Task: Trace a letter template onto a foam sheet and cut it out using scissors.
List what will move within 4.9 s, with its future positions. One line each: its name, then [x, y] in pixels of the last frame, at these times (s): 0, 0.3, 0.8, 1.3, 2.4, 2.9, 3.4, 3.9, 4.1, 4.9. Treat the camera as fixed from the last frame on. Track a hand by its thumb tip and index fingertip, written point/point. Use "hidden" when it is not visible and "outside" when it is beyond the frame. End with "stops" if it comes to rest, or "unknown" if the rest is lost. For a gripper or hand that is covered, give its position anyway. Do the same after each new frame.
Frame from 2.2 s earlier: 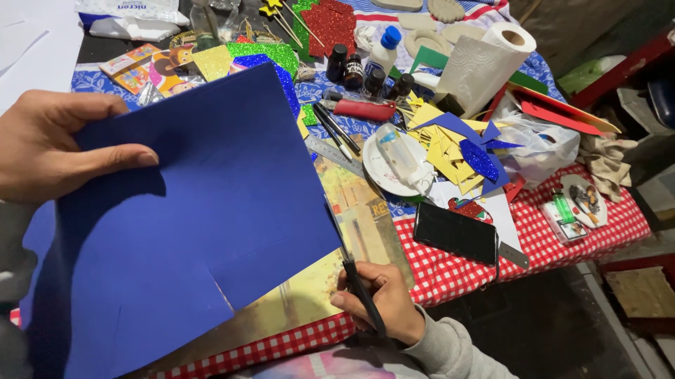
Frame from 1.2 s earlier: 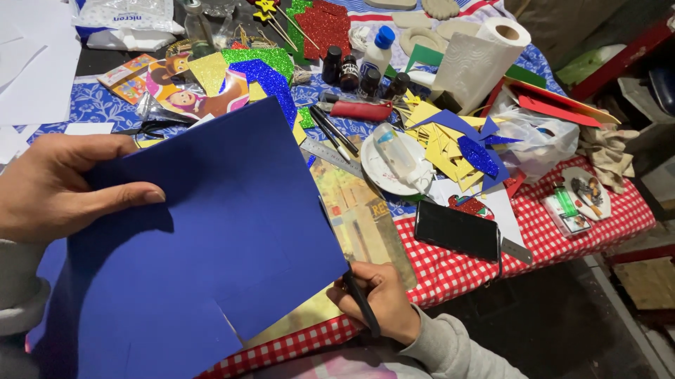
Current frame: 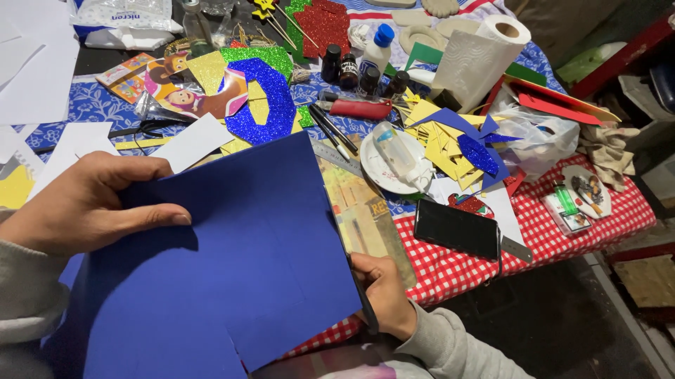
large blue foam sheet: [221, 263] [221, 269] [227, 271] [233, 281] [242, 290] [222, 288] [245, 207] [175, 219] [140, 229] [142, 234]
black-handled scissors: [361, 291] [358, 291] [360, 289] [360, 286] [348, 238] [361, 222] [387, 156] [363, 248] [371, 280] [351, 295]
left hand: [178, 223]/[173, 202] [181, 225]/[175, 205] [189, 232]/[176, 219] [193, 238]/[187, 223] [211, 257]/[205, 236] [197, 240]/[212, 211] [161, 318]/[193, 327] [188, 295]/[183, 277] [143, 309]/[131, 264] [126, 305]/[91, 246]
right hand: [333, 286]/[331, 277] [330, 289]/[326, 275] [327, 292]/[324, 270] [325, 285]/[323, 263] [322, 272]/[319, 244] [344, 240]/[338, 244] [341, 198]/[334, 176] [341, 298]/[335, 263] [396, 313]/[357, 290] [372, 341]/[343, 311]

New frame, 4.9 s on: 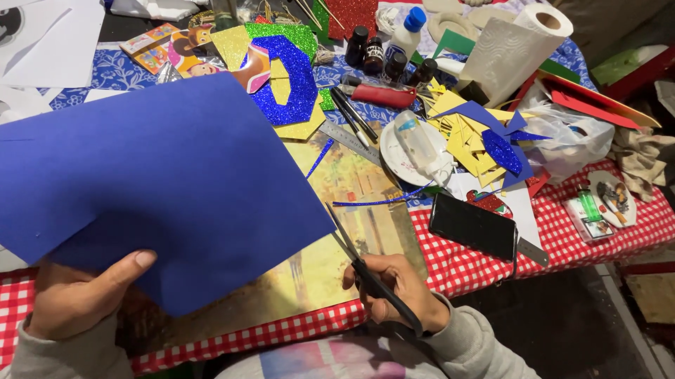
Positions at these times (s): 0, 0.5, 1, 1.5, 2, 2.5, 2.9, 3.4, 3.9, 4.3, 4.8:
large blue foam sheet: [163, 189] [172, 197] [171, 197] [170, 199] [168, 199] [169, 200] [170, 200] [172, 202] [177, 206] stops
left hand: [145, 255]/[115, 195] [154, 258]/[129, 203] [153, 258]/[130, 204] [151, 256]/[124, 203] [153, 257]/[128, 203] [152, 257]/[127, 204] [151, 257]/[126, 206] [155, 260]/[130, 207] [160, 264]/[144, 215] [165, 267]/[158, 224] [162, 268]/[152, 222]
right hand: [379, 309]/[350, 284] [381, 312]/[349, 288] [375, 313]/[346, 282] [371, 311]/[346, 282] [374, 311]/[346, 283] [357, 310]/[346, 281] [354, 311]/[350, 289] [354, 308]/[348, 290] [343, 298]/[348, 294] stops

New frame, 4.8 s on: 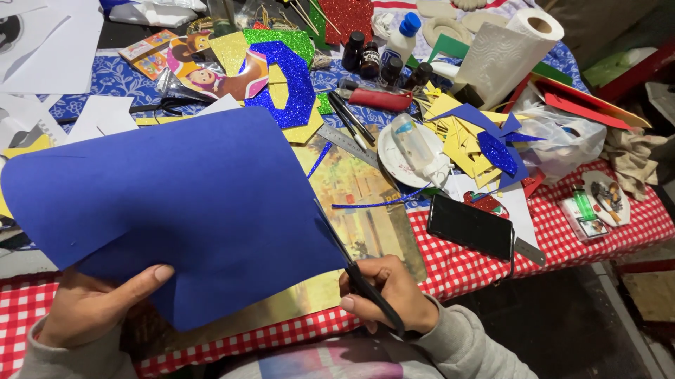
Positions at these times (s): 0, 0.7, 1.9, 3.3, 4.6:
large blue foam sheet: [177, 214] [212, 212] [178, 178] [200, 178] [219, 181]
black-handled scissors: [353, 271] [364, 164] [346, 306] [324, 287] [312, 286]
left hand: [163, 272]/[153, 226] [128, 270]/[145, 231] [203, 257]/[203, 229] [218, 263]/[221, 249] [228, 272]/[237, 267]
right hand: [343, 301]/[347, 297] [337, 216]/[306, 174] [387, 336]/[358, 343] [345, 325]/[333, 314] [314, 328]/[333, 315]

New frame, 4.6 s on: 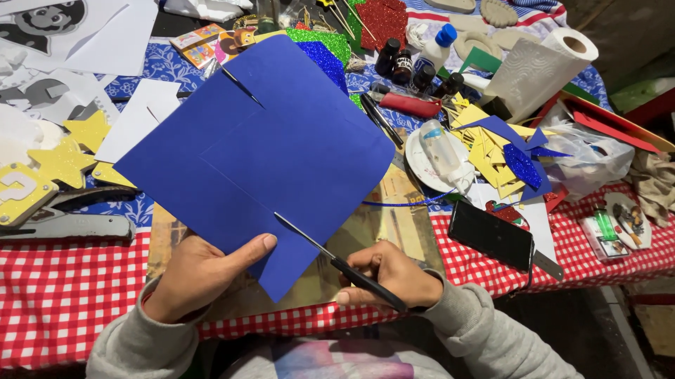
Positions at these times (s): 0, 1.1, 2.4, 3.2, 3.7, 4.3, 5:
large blue foam sheet: [264, 158] [290, 170] [311, 184] [325, 190] [330, 191] [333, 192] [340, 200]
left hand: [266, 242]/[272, 240] [283, 256]/[292, 252] [242, 216]/[243, 197] [262, 227]/[266, 209] [266, 233]/[270, 217] [269, 234]/[274, 213] [271, 224]/[277, 215]
right hand: [341, 303]/[358, 294] [337, 297]/[344, 294] [352, 314]/[345, 313] [341, 295]/[333, 292] [330, 289]/[328, 292] [327, 290]/[334, 293] [328, 300]/[312, 285]

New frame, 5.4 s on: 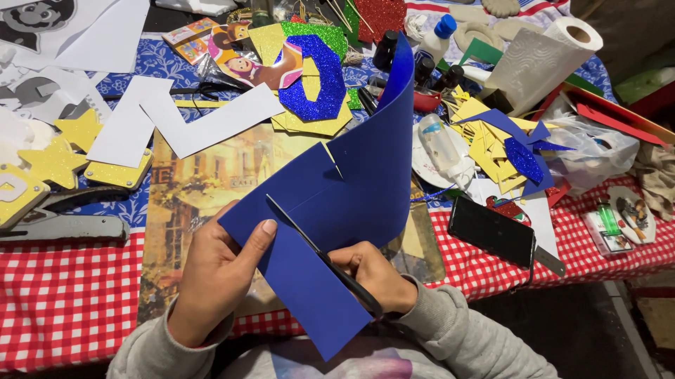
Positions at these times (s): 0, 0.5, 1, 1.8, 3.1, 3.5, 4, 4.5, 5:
large blue foam sheet: [342, 196] [347, 199] [336, 198] [359, 178] [368, 167] [365, 166] [360, 164] stops
black-handled scissors: [328, 262] [326, 263] [388, 267] [404, 291] [394, 304] [391, 302] [389, 304] [386, 300] [385, 307]
left hand: [271, 225]/[277, 218] [263, 213]/[265, 219] [258, 245]/[263, 220] [316, 229]/[323, 207] [365, 247]/[354, 215] [363, 247]/[353, 219] [360, 248]/[350, 218] [357, 247]/[349, 218] [334, 223]/[343, 209]
right hand: [320, 284]/[311, 281] [324, 294]/[310, 283] [402, 300]/[387, 279] [390, 314]/[385, 292] [377, 314]/[368, 292] [374, 314]/[367, 286] [368, 312]/[365, 305] [369, 311]/[363, 288] [371, 318]/[360, 295]

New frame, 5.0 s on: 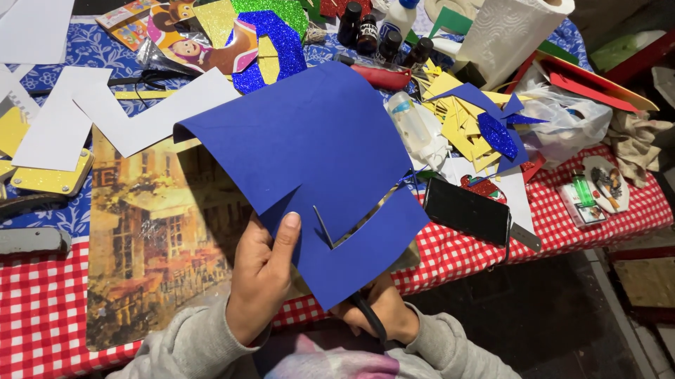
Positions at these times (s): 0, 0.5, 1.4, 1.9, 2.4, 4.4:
large blue foam sheet: [314, 156] [315, 158] [315, 159] [315, 162] [308, 162] [492, 169]
black-handled scissors: [356, 299] [354, 300] [357, 306] [363, 312] [369, 317] [613, 219]
blue glitter foam letter cutout: hidden hidden hidden hidden [333, 294] [151, 198]
left hand: [292, 220]/[304, 203] [296, 224]/[308, 207] [302, 230]/[314, 214] [307, 236]/[325, 234] [301, 243]/[318, 239] [243, 262]/[232, 225]
right hand: [342, 312]/[330, 289] [331, 304]/[329, 284] [328, 307]/[327, 284] [332, 299]/[327, 294] [336, 310]/[329, 304] [599, 168]/[630, 134]

